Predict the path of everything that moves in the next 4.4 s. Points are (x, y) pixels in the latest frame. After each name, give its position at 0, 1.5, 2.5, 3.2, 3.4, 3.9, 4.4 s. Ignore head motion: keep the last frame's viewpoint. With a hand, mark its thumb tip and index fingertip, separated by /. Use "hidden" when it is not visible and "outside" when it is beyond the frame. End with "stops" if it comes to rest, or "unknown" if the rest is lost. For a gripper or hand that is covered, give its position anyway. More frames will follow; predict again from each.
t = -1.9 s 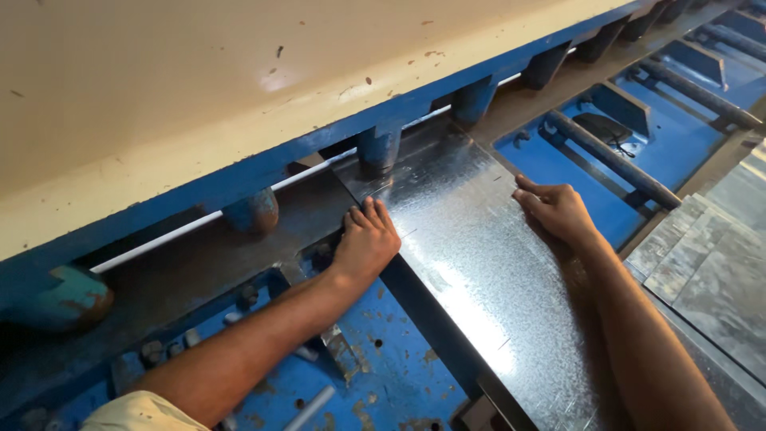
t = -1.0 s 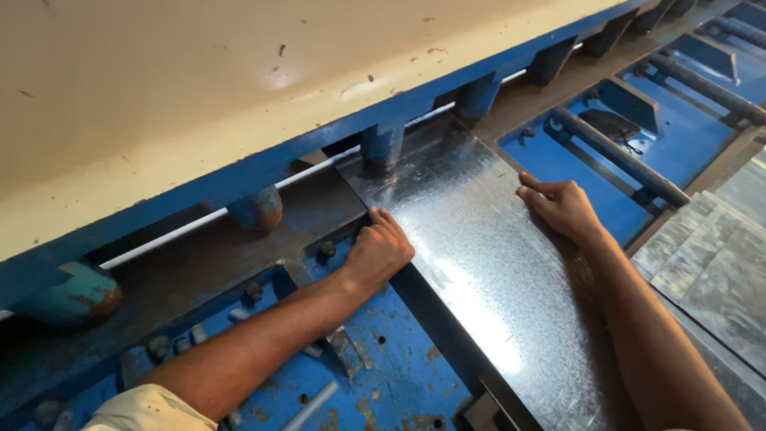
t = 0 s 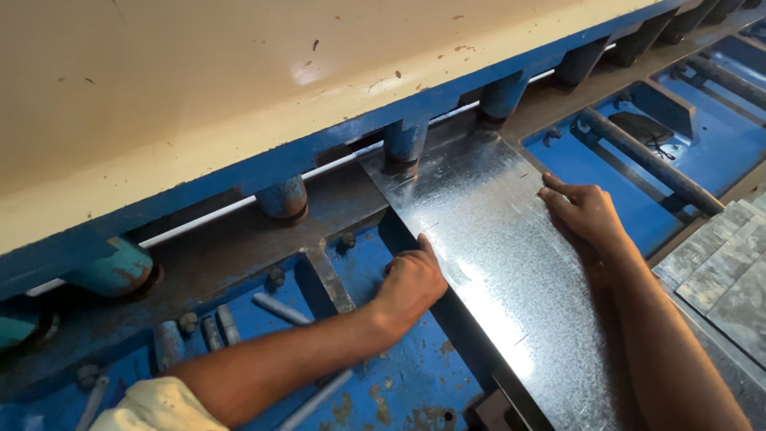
left hand: (416, 262)/(423, 236) (408, 229)/(406, 224) (408, 225)/(407, 215) (412, 227)/(407, 220) (410, 228)/(406, 219) stops
right hand: (544, 194)/(545, 180) (572, 222)/(588, 177) (557, 212)/(570, 186) stops

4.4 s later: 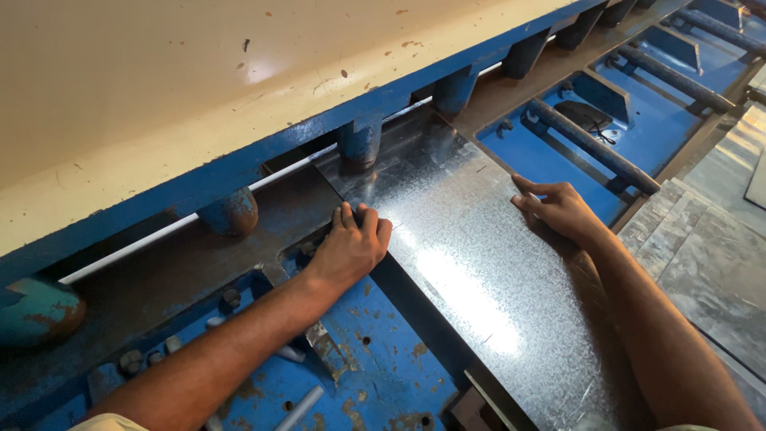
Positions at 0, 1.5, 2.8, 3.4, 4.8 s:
left hand: (368, 225)/(365, 220) (368, 223)/(367, 222) (365, 240)/(368, 211) (363, 237)/(366, 210) (365, 219)/(363, 220)
right hand: (515, 200)/(519, 179) (514, 201)/(517, 179) (513, 201)/(525, 166) (531, 200)/(543, 167) (533, 224)/(539, 196)

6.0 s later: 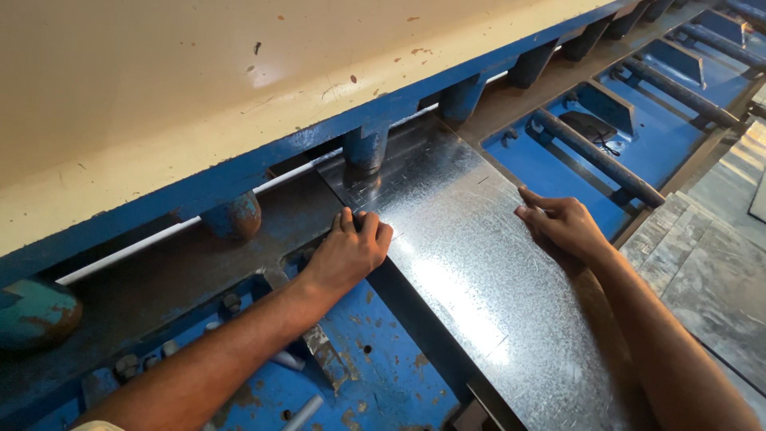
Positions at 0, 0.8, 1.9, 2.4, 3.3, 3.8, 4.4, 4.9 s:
left hand: (365, 227)/(366, 227) (365, 227)/(366, 226) (364, 223)/(366, 230) (364, 225)/(366, 231) (364, 223)/(364, 230) (366, 225)/(367, 226) (366, 244)/(369, 217) (361, 244)/(366, 217)

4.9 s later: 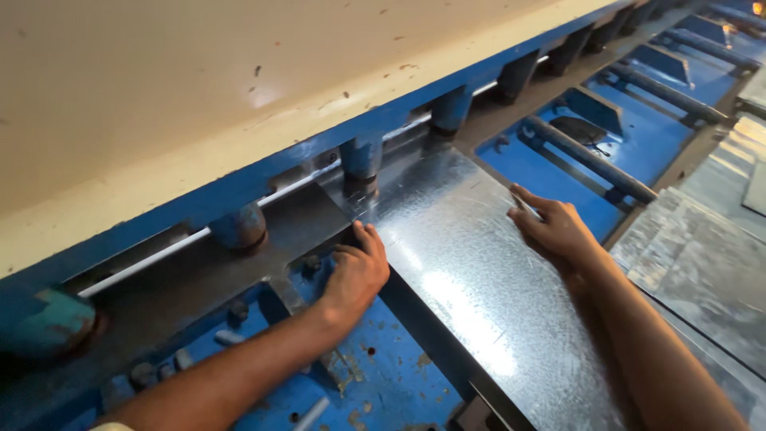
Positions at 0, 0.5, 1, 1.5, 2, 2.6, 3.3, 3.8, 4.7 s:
galvanized metal sheet: (479, 281) (484, 271) (469, 282) (477, 274) (468, 260) (459, 255) stops
left hand: (361, 251)/(365, 225) (357, 230)/(368, 201) (387, 264)/(404, 243) (383, 257)/(387, 244) (370, 240)/(371, 220) (356, 233)/(360, 209) (358, 229)/(359, 207) stops
right hand: (509, 211)/(515, 185) (549, 248)/(559, 204) (491, 203)/(508, 159) (635, 404)/(579, 288) (589, 373)/(565, 280) (574, 359)/(560, 279) stops

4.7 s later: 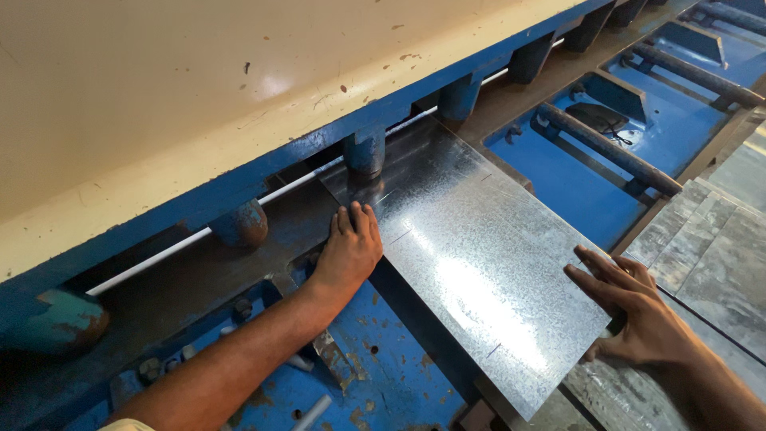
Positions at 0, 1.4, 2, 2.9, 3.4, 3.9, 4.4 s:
galvanized metal sheet: (464, 251) (462, 250) (466, 252) (466, 248) (465, 250) (435, 221) (421, 197)
left hand: (362, 226)/(365, 203) (361, 225)/(365, 203) (359, 225)/(364, 203) (373, 245)/(371, 234) (373, 244)/(372, 231) (376, 235)/(378, 214) (357, 225)/(358, 202)
right hand: (587, 355)/(571, 271) (585, 353)/(572, 271) (571, 349)/(567, 265) (581, 349)/(570, 267) (582, 350)/(572, 268) (518, 290)/(515, 223) (482, 247)/(479, 188)

